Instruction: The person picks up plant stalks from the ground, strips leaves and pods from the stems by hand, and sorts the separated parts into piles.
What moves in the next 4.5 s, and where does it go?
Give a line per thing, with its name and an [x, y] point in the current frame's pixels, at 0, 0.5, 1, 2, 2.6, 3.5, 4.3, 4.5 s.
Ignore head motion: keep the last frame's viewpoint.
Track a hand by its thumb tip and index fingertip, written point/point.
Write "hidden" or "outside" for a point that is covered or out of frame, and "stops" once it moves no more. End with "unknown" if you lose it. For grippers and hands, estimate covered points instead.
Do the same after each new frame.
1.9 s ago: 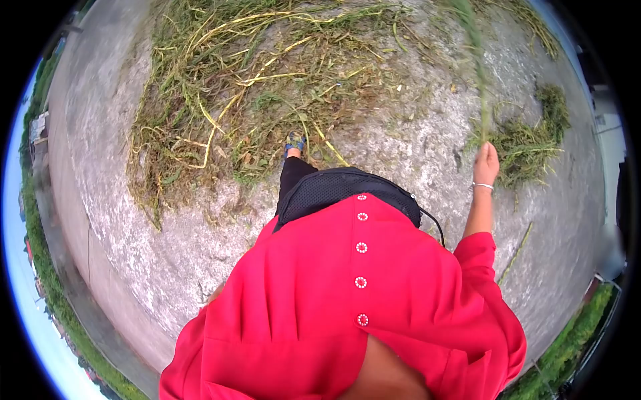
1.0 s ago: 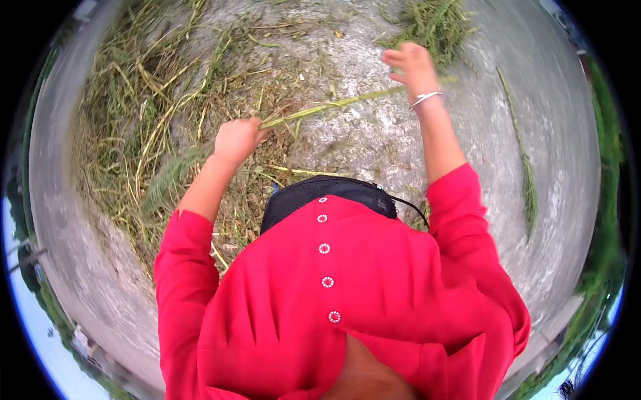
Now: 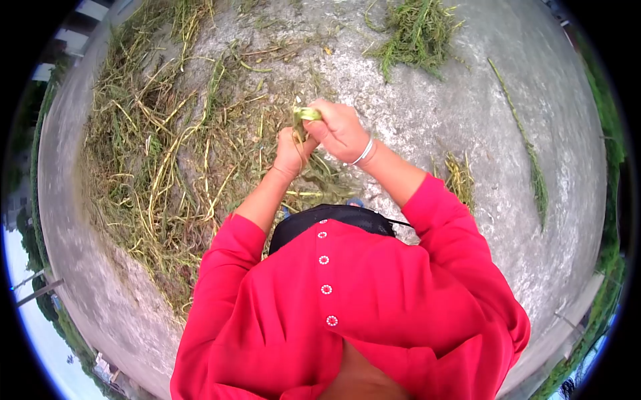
green stalk with feathery tip: [303, 118] [296, 123] [409, 173] [477, 208] hidden hidden hidden hidden
thick yellow-green stalk: [305, 192] [305, 192] [305, 192] [305, 192] [307, 202] [266, 152] [181, 3] outside
left hand: [319, 128]/[316, 130] [225, 94]/[240, 104] [356, 89]/[357, 107] [325, 213]/[320, 213] [265, 263]/[268, 266] [262, 251]/[265, 249] [194, 318]/[186, 317] [163, 329]/[154, 327]
right hand: [301, 128]/[309, 126] [425, 181]/[430, 181] [424, 312]/[428, 311] [478, 235]/[489, 226] [343, 200]/[347, 190] [343, 170]/[352, 169] [351, 133]/[355, 143] [356, 153]/[358, 163]

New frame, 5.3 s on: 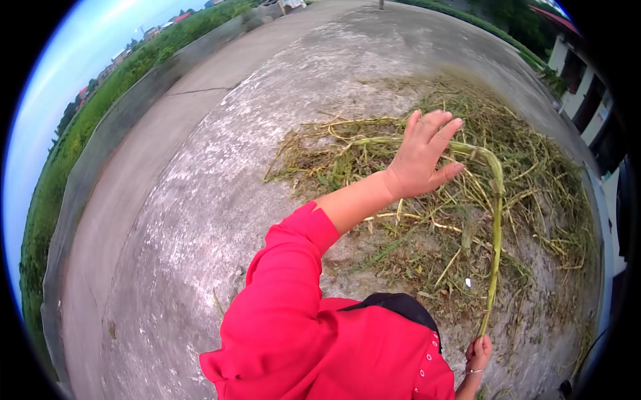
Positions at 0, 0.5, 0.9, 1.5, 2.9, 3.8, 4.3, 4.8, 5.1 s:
thick yellow-green stalk: [495, 170] [384, 218] [372, 236] [367, 165] [440, 209] [409, 241] [406, 211] [409, 208] [405, 195]
left hand: [462, 167]/[458, 126] [350, 207]/[339, 218] [355, 253]/[334, 241] [336, 166]/[332, 164] [420, 211]/[410, 202] [405, 257]/[384, 234] [386, 222]/[383, 217] [380, 227]/[377, 234] [382, 212]/[371, 208]
right hand: [480, 337]/[476, 343] [490, 304]/[492, 314] [522, 266]/[540, 269] [515, 249]/[522, 263] [462, 248]/[464, 230] [452, 238]/[460, 237] [453, 224]/[464, 225] [467, 210]/[480, 211] [457, 208]/[467, 210]

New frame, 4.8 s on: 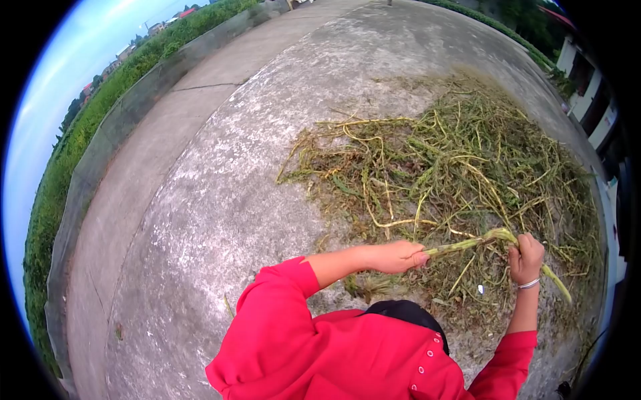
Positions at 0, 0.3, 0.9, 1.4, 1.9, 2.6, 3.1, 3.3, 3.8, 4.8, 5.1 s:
thick yellow-green stalk: [461, 245] [455, 227] [481, 179] [423, 213] [390, 179] [492, 242] [536, 276] [539, 330] [515, 377] outside outside
thick yellow-green stem piece: hidden hidden hidden hidden [507, 332] outside outside outside [271, 384] outside hidden
left hand: [427, 260]/[420, 264] [422, 238]/[410, 232] [463, 227]/[451, 230] [447, 193]/[452, 205] [404, 141]/[409, 156] [493, 253]/[481, 261] [515, 329]/[504, 321] [505, 365]/[503, 352] outside outside [458, 389]/[451, 384]
right hand: [510, 245]/[520, 245] [503, 244]/[512, 247] [500, 236]/[504, 238] [456, 259]/[463, 260] [501, 337]/[501, 337] outside outside outside [254, 371]/[258, 370] outside outside

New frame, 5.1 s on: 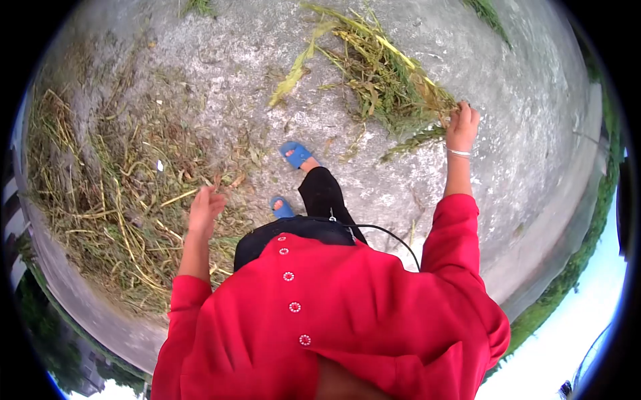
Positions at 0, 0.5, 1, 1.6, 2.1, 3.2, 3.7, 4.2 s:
thick yellow-green stalk: [396, 58] [353, 57] [353, 57] hidden hidden hidden hidden hidden
thin green leafy stalk: [219, 242] [219, 242] [219, 242] [205, 241] [207, 244] [206, 284] [160, 292] [132, 263]
left hand: [206, 186]/[216, 188] [229, 251]/[235, 254] [242, 266]/[248, 266] [236, 234]/[236, 239] [240, 244]/[240, 246] [224, 336]/[216, 336] [153, 294]/[146, 297] [123, 317]/[131, 314]
right hand: [456, 116]/[462, 102] [380, 86]/[390, 70] [298, 159]/[298, 151] [301, 185]/[310, 181] [278, 165]/[283, 160] [171, 278]/[164, 272] [142, 295]/[142, 290] [119, 311]/[126, 305]

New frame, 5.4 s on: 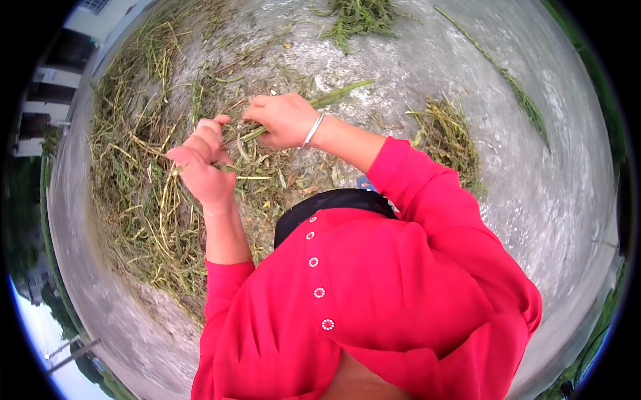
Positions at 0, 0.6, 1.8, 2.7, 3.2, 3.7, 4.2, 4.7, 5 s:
thin green leafy stalk: [240, 140] [259, 144] [415, 99] [432, 128] hidden hidden hidden hidden hidden
yellow-brown leafy stalk: [214, 217] [214, 217] [214, 217] [214, 217] [214, 217] [226, 251] [229, 265] [218, 235] [246, 227]
thin green stem piece: hidden [375, 117] [481, 289] stops
left hand: [168, 151]/[206, 160] [236, 123]/[248, 132] [282, 72]/[286, 86] [275, 235]/[278, 241] [252, 257]/[257, 261] [254, 265]/[251, 273] [227, 260]/[225, 265] [185, 249]/[183, 247] [235, 287]/[233, 282]
right hand: [264, 138]/[244, 113] [339, 82]/[342, 86] [415, 104]/[396, 96] [412, 142]/[413, 140] [300, 166]/[304, 168] [321, 177]/[329, 177] [251, 235]/[254, 234] [207, 254]/[214, 258] [180, 220]/[196, 228]

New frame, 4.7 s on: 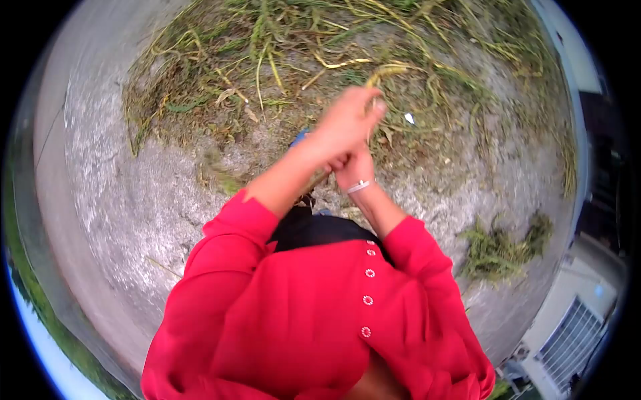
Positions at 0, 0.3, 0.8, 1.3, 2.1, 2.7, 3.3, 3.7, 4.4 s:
yellow-brown leafy stalk: [356, 125] [365, 183] [387, 197] [349, 177] [399, 200] [392, 213] [365, 289] [352, 310] [338, 365]
yellow-brown stem piece: hidden hidden hidden hidden hidden [390, 316] [227, 373] hidden hidden
left hand: [382, 108]/[378, 93] [294, 190]/[296, 171] [377, 255]/[372, 234] [390, 286]/[362, 263] [411, 290]/[402, 278] [400, 305]/[421, 288] outside outside [285, 320]/[288, 300]
right hand: [351, 132]/[343, 145] [461, 183]/[439, 205] [504, 251]/[480, 263] [494, 250]/[473, 252] [478, 220]/[468, 229] [398, 348]/[396, 343] [225, 368]/[221, 363] [214, 362]/[216, 374] [300, 374]/[310, 380]

